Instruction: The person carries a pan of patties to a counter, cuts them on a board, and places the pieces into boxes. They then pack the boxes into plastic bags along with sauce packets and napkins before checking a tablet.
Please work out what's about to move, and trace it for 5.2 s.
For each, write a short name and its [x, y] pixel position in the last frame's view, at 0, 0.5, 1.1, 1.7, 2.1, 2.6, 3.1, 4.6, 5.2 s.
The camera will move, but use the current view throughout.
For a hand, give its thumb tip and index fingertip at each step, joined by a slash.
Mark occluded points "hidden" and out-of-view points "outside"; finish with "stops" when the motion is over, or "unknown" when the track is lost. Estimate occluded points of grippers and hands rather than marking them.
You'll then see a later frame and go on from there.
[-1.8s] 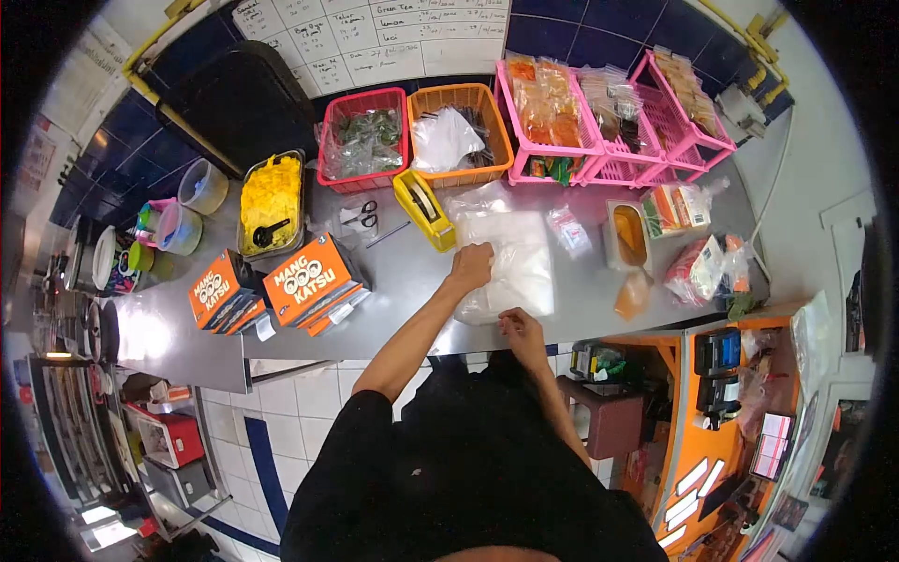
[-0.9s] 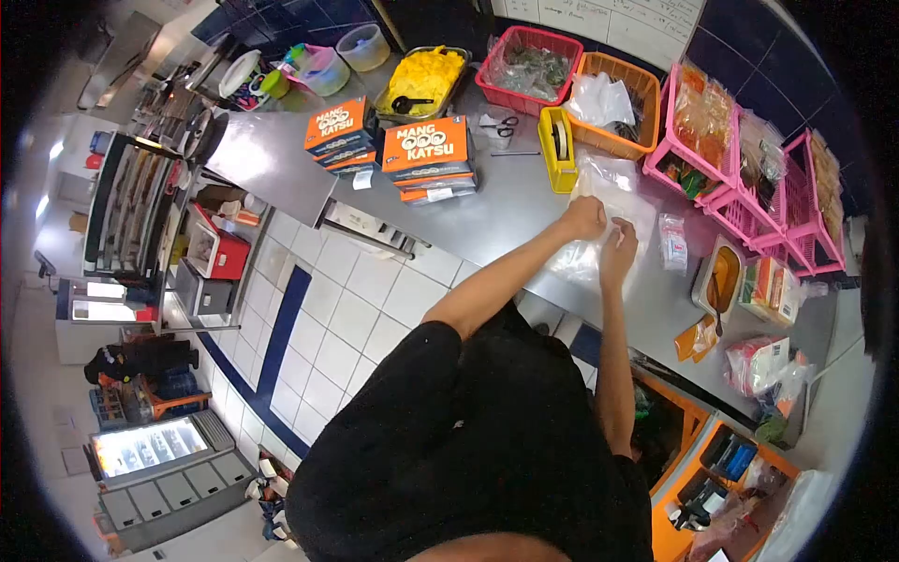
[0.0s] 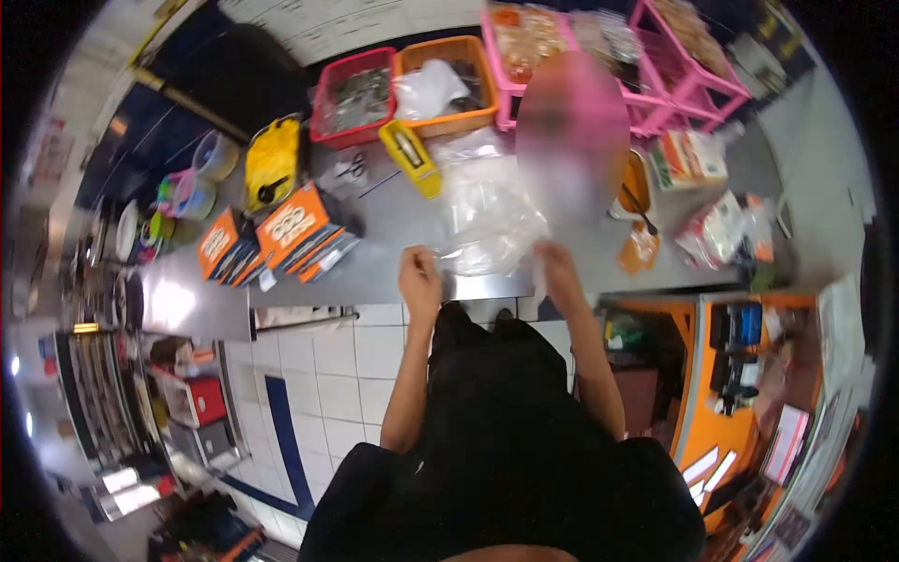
clear plastic carrier bag: [485, 242] [492, 294] [448, 310] [450, 303] [500, 293] [462, 288] [474, 314] [514, 337] [409, 233]
orange Mang Katsu box: [292, 225] [292, 225] [292, 225] [292, 225] [292, 225] [292, 225] [292, 225] [292, 225] [323, 273]
left hand: [430, 255]/[429, 253] [509, 260]/[506, 256] [494, 282]/[498, 285] [479, 280]/[479, 291] [478, 289]/[460, 309] [473, 301]/[450, 326] [440, 281]/[450, 295] [348, 295]/[345, 284] [322, 309]/[331, 225]
right hand: [533, 247]/[530, 253] [517, 285]/[522, 290] [490, 291]/[492, 281] [481, 291]/[477, 287] [532, 262]/[528, 270] [519, 272]/[517, 250] [474, 307]/[474, 291] [563, 332]/[563, 314] [420, 223]/[444, 213]

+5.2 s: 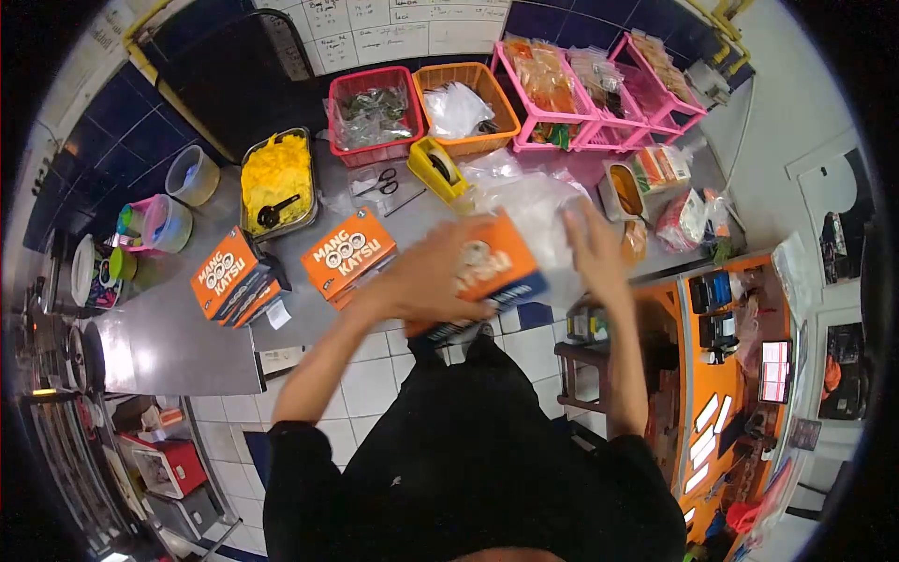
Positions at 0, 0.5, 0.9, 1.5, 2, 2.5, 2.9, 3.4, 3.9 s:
clear plastic carrier bag: [545, 232] [477, 280] [441, 321] [483, 277] [446, 292] [399, 293] [445, 309] [459, 297] [435, 322]
orange Mang Katsu box: [475, 274] [501, 241] [456, 306] [459, 276] [460, 259] [449, 261] hidden hidden hidden
orange Mang Katsu box: [348, 253] [348, 253] [348, 253] [348, 253] [351, 246] [541, 242] [453, 295] [460, 294] [441, 296]
left hand: [486, 310]/[486, 223] [510, 230]/[459, 226] [486, 319]/[474, 284] [460, 304]/[439, 303] [361, 266]/[351, 231] [535, 296]/[507, 195] [463, 332]/[443, 279] [478, 325]/[468, 272] [424, 363]/[404, 361]
right hand: [568, 221]/[572, 214] [509, 367]/[503, 362] [488, 268]/[483, 255] [562, 233]/[552, 217] [533, 245]/[534, 248] [552, 232]/[532, 237] [479, 350]/[466, 337] [509, 248]/[496, 234] [452, 326]/[439, 296]

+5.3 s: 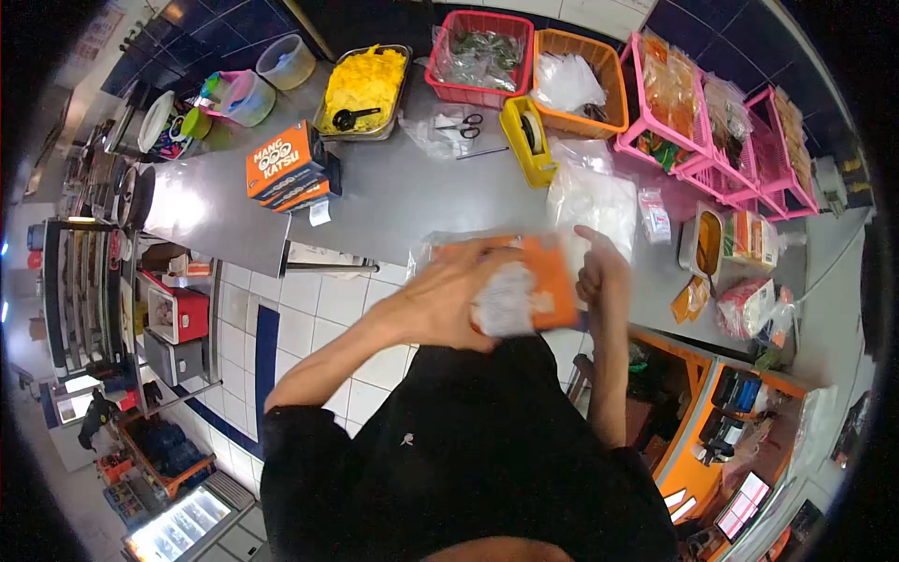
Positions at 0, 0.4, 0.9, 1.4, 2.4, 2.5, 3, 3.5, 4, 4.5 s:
clear plastic carrier bag: [471, 253] [469, 273] [486, 268] [519, 242] [499, 220] stops
orange Mang Katsu box with receipt: [513, 288] [498, 275] [477, 267] [499, 235] [501, 204] stops
left hand: [490, 341]/[522, 257] [479, 313]/[509, 252] [451, 320]/[413, 312] [437, 232]/[405, 215] [550, 70]/[544, 73] [556, 67]/[552, 66] [588, 78]/[580, 61] [586, 80]/[570, 54] [574, 70]/[572, 66] [573, 71]/[569, 70]
right hand: [594, 246]/[573, 235] [578, 263]/[567, 252] [489, 306]/[475, 267] [573, 213]/[573, 246] [577, 78]/[596, 68] [591, 82]/[605, 76] [592, 84]/[591, 89] [594, 85]/[589, 82] [591, 84]/[590, 81] [585, 86]/[584, 87]

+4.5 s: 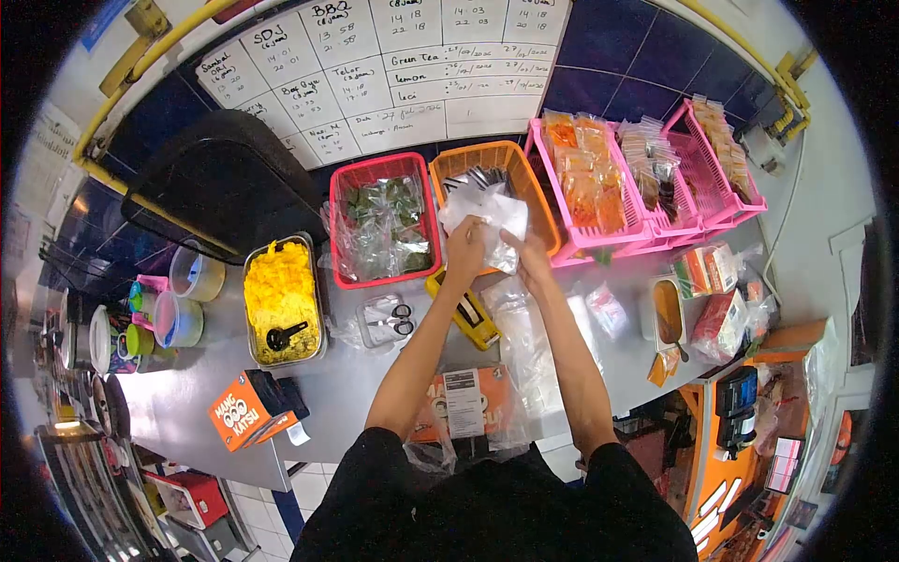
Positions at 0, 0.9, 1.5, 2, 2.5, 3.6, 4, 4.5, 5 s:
clear plastic carrier bag: [466, 424] [466, 424] [466, 424] [466, 424] [452, 420] [473, 412] [468, 417] [472, 408] [452, 414]
orange Mang Katsu box with receipt: [461, 403] [461, 403] [461, 403] [461, 403] [461, 403] [461, 403] [461, 403] [459, 420] [450, 430]
stack of white napkins: [487, 222] [489, 222] [494, 220] [509, 233] stops
thin clear plastic gloves: hidden hidden hidden [461, 223] [350, 437] [441, 416] hidden hidden hidden
left hand: [485, 225]/[480, 223] [495, 227]/[487, 231] [481, 224]/[477, 224] [444, 220]/[456, 202] [361, 445]/[343, 423] [450, 448]/[473, 420] [455, 447]/[472, 415] [398, 462]/[378, 449] [438, 471]/[448, 440]
right hand: [502, 234]/[500, 231] [503, 234]/[499, 229] [513, 226]/[517, 212] [477, 262]/[489, 222] [483, 439]/[502, 409] [543, 440]/[541, 442] [532, 449]/[526, 449] [548, 417]/[552, 394] [460, 445]/[454, 422]

